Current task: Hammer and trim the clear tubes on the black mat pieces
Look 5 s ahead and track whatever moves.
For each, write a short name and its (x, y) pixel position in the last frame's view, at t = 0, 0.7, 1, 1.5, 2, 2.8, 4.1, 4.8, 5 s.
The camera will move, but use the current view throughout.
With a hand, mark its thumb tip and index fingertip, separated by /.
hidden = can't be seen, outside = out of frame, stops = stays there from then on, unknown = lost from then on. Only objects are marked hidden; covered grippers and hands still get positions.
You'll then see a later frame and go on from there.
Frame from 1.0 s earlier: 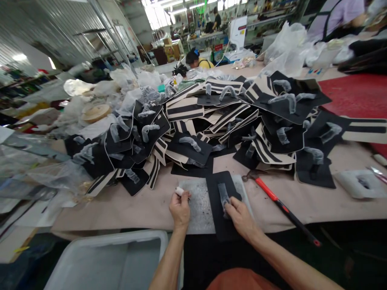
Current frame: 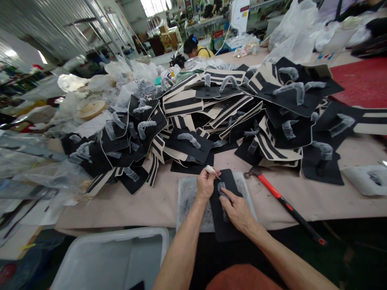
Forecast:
white-capped punch tool: (212, 171) (218, 173) (218, 174) (219, 174) (218, 177) (219, 175) (213, 173) (216, 176) (218, 176)
red and black claw hammer: (283, 201) (278, 202) (277, 210) (268, 172) (259, 185) (281, 202) stops
black mat piece with clear-wrapped handle: (227, 205) (228, 207) (228, 207) (228, 207) (228, 207) (228, 206) (231, 212) stops
left hand: (215, 170)/(214, 169) (221, 176)/(223, 176) (221, 177)/(223, 177) (221, 178)/(223, 176) (222, 179)/(223, 178) (222, 180)/(225, 175) (218, 173)/(216, 171) (221, 175)/(220, 176) (224, 178)/(222, 177)
right hand: (222, 197)/(220, 188) (275, 200)/(278, 202) (265, 193)/(267, 199) (255, 175)/(259, 180) (251, 184)/(256, 189) (222, 197)/(213, 189) (221, 202)/(225, 187) (221, 203)/(225, 194) (222, 205)/(225, 193)

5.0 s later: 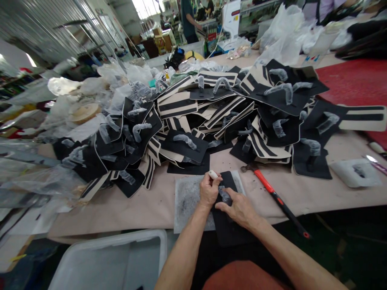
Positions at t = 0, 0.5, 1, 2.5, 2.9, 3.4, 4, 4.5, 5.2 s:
white-capped punch tool: (214, 176) (220, 176) (217, 179) (219, 180) (221, 182) (185, 179) (186, 183) (187, 182) (200, 170)
red and black claw hammer: (276, 197) (275, 200) (257, 191) (275, 199) stops
black mat piece with clear-wrapped handle: (230, 209) (230, 211) (230, 211) (226, 213) (227, 212) (224, 186) (128, 261) stops
black mat piece with clear-wrapped handle: (184, 146) (184, 146) (184, 146) (184, 146) (184, 146) (184, 146) (181, 147) (198, 148) (225, 202)
left hand: (220, 177)/(217, 176) (223, 181)/(224, 178) (222, 182)/(223, 180) (222, 183)/(224, 181) (226, 181)/(223, 181) (191, 176)/(193, 179) (189, 184)/(193, 187) (191, 183)/(193, 186) (204, 172)/(203, 169)
right hand: (218, 204)/(221, 192) (270, 196)/(271, 198) (249, 186)/(256, 191) (224, 193)/(217, 188) (225, 191)/(218, 186) (229, 172)/(225, 169) (182, 152)/(181, 141) (191, 145)/(194, 140) (221, 199)/(223, 187)

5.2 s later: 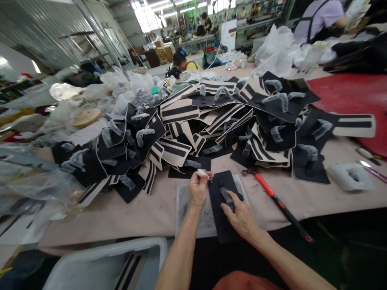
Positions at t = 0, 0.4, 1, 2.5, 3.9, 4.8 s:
white-capped punch tool: (203, 174) (211, 173) (217, 174) (220, 176) (217, 164) (208, 172)
red and black claw hammer: (276, 200) (276, 200) (276, 200) (257, 180) (279, 201) (279, 201)
left hand: (207, 175)/(206, 173) (214, 172)/(214, 172) (220, 175)/(221, 175) (223, 179)/(225, 179) (222, 166)/(222, 167) (214, 173)/(211, 169)
right hand: (224, 203)/(225, 191) (225, 203)/(225, 192) (239, 197)/(237, 186) (250, 179)/(255, 185) (227, 197)/(216, 193) (225, 203)/(225, 188)

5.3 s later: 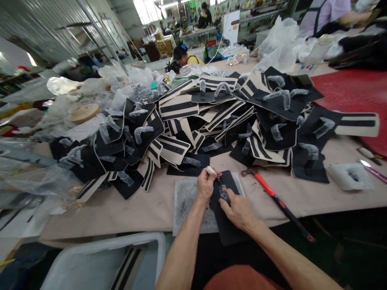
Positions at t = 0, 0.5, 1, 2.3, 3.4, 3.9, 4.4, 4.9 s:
white-capped punch tool: (212, 172) (214, 172) (221, 176) (218, 178) (215, 162) (189, 184) stops
red and black claw hammer: (276, 200) (276, 200) (273, 198) (255, 182) (273, 196) stops
black mat piece with clear-wrapped handle: (229, 208) (229, 207) (230, 208) (230, 208) (228, 209) (216, 179) hidden hidden
black mat piece with clear-wrapped handle: (188, 164) (188, 164) (188, 164) (188, 164) (188, 164) (188, 164) (188, 164) (198, 163)
left hand: (216, 172)/(214, 170) (218, 172)/(217, 171) (223, 180)/(224, 177) (222, 180)/(223, 179) (225, 163)/(219, 160) (196, 185)/(198, 186) (195, 186)/(197, 188) (195, 186)/(195, 190)
right hand: (222, 198)/(222, 192) (219, 198)/(221, 192) (261, 190)/(264, 186) (251, 178)/(256, 184) (225, 195)/(214, 188) (229, 165)/(224, 166) (182, 182)/(180, 172) (189, 160)/(193, 160)

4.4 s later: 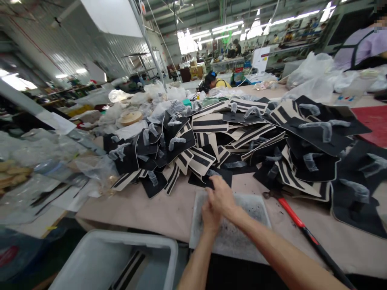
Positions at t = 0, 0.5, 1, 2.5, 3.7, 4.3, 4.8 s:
white-capped punch tool: (213, 196) (213, 196) (213, 195) (237, 193) stops
red and black claw hammer: (302, 230) (302, 230) (302, 230) (302, 230) (280, 205) (290, 214) (308, 238)
black mat piece with clear-wrapped handle: (212, 177) (223, 176) (240, 219) (245, 231) stops
left hand: (219, 199)/(220, 202) (218, 198)/(217, 203) (219, 197)/(218, 198) (239, 198)/(240, 195) (238, 200)/(240, 198) (238, 200)/(240, 196) (237, 200)/(242, 196)
right hand: (207, 191)/(206, 181) (215, 172)/(218, 172) (241, 212)/(241, 202) (261, 215)/(259, 206) (274, 201)/(280, 211) (281, 208)/(288, 223) (247, 218)/(237, 207)

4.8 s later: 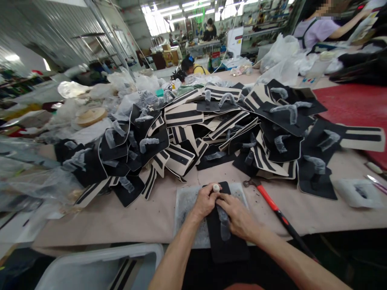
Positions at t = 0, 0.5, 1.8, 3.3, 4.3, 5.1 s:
white-capped punch tool: (216, 188) (218, 190) (209, 181) (209, 182) (217, 186) (216, 187)
red and black claw hammer: (279, 215) (279, 215) (279, 215) (279, 215) (279, 213) (260, 185)
left hand: (217, 193)/(222, 188) (223, 192)/(221, 192) (213, 182)/(212, 181) (212, 181)/(211, 181) (219, 190)/(221, 185) (218, 191)/(219, 187)
right hand: (227, 209)/(217, 200) (222, 209)/(215, 199) (215, 213)/(221, 197) (215, 213)/(220, 204) (270, 203)/(271, 199) (249, 188)/(253, 193)

